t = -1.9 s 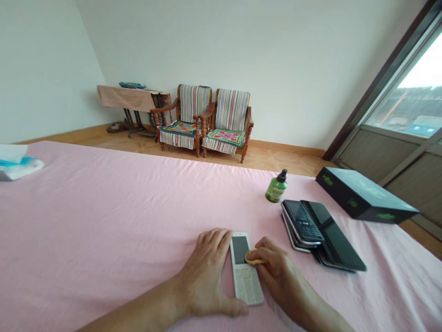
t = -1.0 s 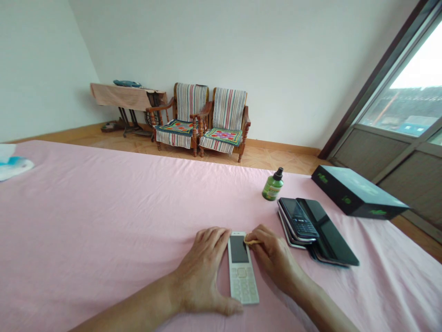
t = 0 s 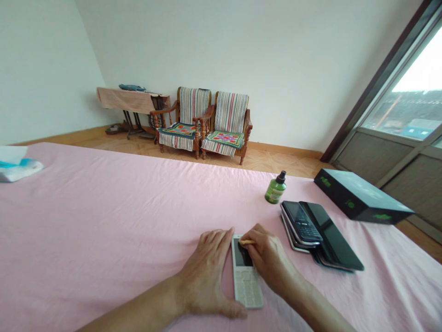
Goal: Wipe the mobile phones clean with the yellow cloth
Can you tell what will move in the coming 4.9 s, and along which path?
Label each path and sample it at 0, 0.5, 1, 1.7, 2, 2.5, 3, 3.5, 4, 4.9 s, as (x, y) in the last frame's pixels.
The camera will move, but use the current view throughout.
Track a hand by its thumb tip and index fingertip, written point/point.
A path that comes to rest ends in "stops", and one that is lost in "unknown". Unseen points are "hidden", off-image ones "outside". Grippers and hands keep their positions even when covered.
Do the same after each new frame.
white keypad phone: (246, 270) (247, 271) (246, 271) (244, 271) (247, 271) (243, 270) (247, 272) (248, 271) (239, 241) (238, 241)
yellow cloth: (247, 242) (243, 242) (239, 243) (241, 269) (246, 259) (245, 269) (252, 258) (260, 266) (250, 226) (248, 239)
left hand: (246, 316)/(238, 232) (248, 318)/(239, 230) (248, 320)/(241, 236) (249, 315)/(244, 240) (248, 317)/(243, 242) (248, 313)/(244, 245) (249, 317)/(244, 245) (249, 322)/(243, 244) (237, 275)/(238, 220) (235, 272)/(237, 221)
right hand: (250, 243)/(243, 250) (246, 244)/(238, 250) (240, 240)/(233, 250) (247, 269)/(237, 280) (251, 262)/(242, 271) (251, 272)/(242, 281) (256, 261)/(250, 269) (268, 268)/(259, 277) (254, 227)/(247, 233) (251, 239)/(244, 247)

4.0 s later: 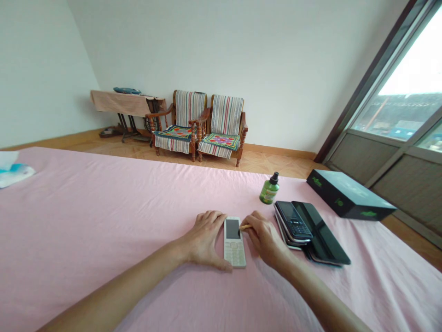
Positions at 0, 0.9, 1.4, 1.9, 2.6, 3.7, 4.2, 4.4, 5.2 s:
yellow cloth: (245, 227) (243, 240) (236, 222) (229, 237) (226, 230) (226, 219) (243, 218) (240, 221) (254, 245)
left hand: (232, 274)/(233, 221) (230, 271)/(232, 222) (232, 277)/(232, 226) (232, 276)/(233, 227) (232, 276)/(232, 228) (240, 281)/(233, 251) (239, 280)/(237, 248) (238, 278)/(236, 247) (235, 288)/(238, 243)
right hand: (248, 227)/(242, 234) (246, 239)/(239, 247) (239, 222)/(233, 227) (234, 236)/(226, 243) (228, 230)/(223, 236) (227, 218)/(221, 224) (244, 219)/(238, 223) (242, 222)/(235, 227) (255, 249)/(247, 250)

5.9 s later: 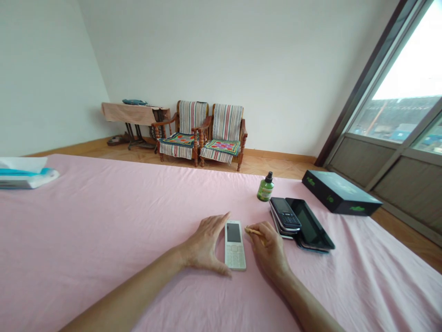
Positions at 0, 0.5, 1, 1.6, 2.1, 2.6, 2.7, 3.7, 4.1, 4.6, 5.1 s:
yellow cloth: (253, 231) (229, 239) (243, 244) (238, 219) (244, 247) (231, 223) (231, 227) (226, 234) (225, 248) (253, 241) (232, 240)
right hand: (252, 232)/(246, 233) (231, 240)/(226, 246) (248, 245)/(241, 251) (239, 218)/(234, 223) (245, 248)/(237, 253) (233, 223)/(226, 227) (233, 227)/(226, 233) (228, 232)/(221, 239) (227, 250)/(220, 257) (245, 230)/(241, 233) (233, 241)/(229, 248)

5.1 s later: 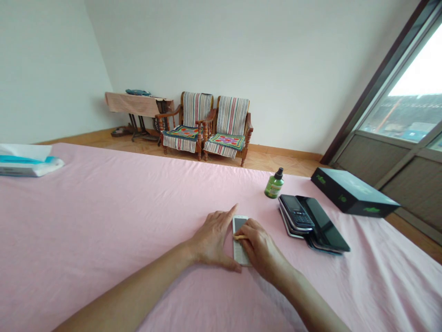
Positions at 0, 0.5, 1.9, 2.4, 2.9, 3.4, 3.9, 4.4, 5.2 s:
yellow cloth: (240, 237) (260, 233) (257, 241) (267, 230) (245, 219) (242, 223) (263, 222) (240, 223) (250, 222)
right hand: (241, 238)/(237, 245) (261, 233)/(254, 240) (258, 241)/(249, 242) (262, 218)/(259, 221) (245, 219)/(238, 221) (245, 224)/(238, 227) (262, 223)/(257, 220) (244, 225)/(237, 228) (249, 223)/(244, 226)

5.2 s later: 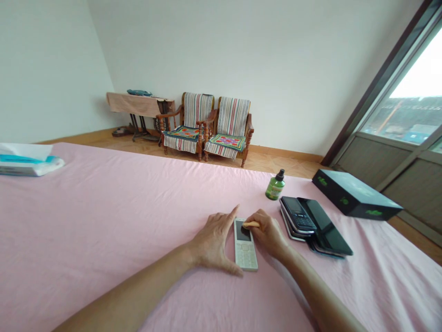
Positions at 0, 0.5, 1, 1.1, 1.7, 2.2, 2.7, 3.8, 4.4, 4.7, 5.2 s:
yellow cloth: (251, 224) (253, 233) (245, 241) (249, 242) (247, 245) (245, 245) (243, 245) (239, 251) (243, 265) (254, 234) (241, 246)
right hand: (250, 225)/(244, 228) (247, 235)/(244, 239) (247, 243)/(238, 247) (248, 241)/(241, 247) (250, 246)/(245, 256) (248, 245)/(241, 252) (245, 245)/(240, 251) (241, 253)/(236, 263) (254, 271)/(249, 282) (254, 238)/(249, 244) (247, 250)/(242, 258)

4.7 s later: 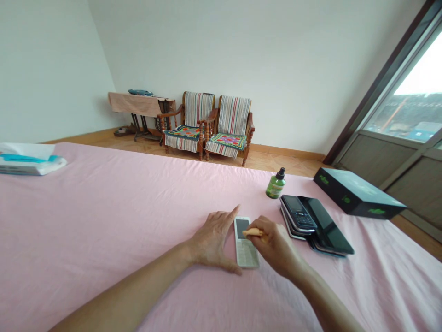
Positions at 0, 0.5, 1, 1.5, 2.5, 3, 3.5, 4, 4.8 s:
yellow cloth: (253, 232) (240, 244) (263, 235) (256, 244) (259, 231) (260, 240) (254, 241) (260, 239) (243, 245)
right hand: (254, 236)/(248, 242) (246, 248)/(241, 256) (267, 238)/(262, 243) (260, 249)/(251, 252) (260, 235)/(256, 239) (267, 243)/(261, 248) (260, 247)/(253, 251) (264, 244)/(259, 247) (250, 249)/(245, 254)

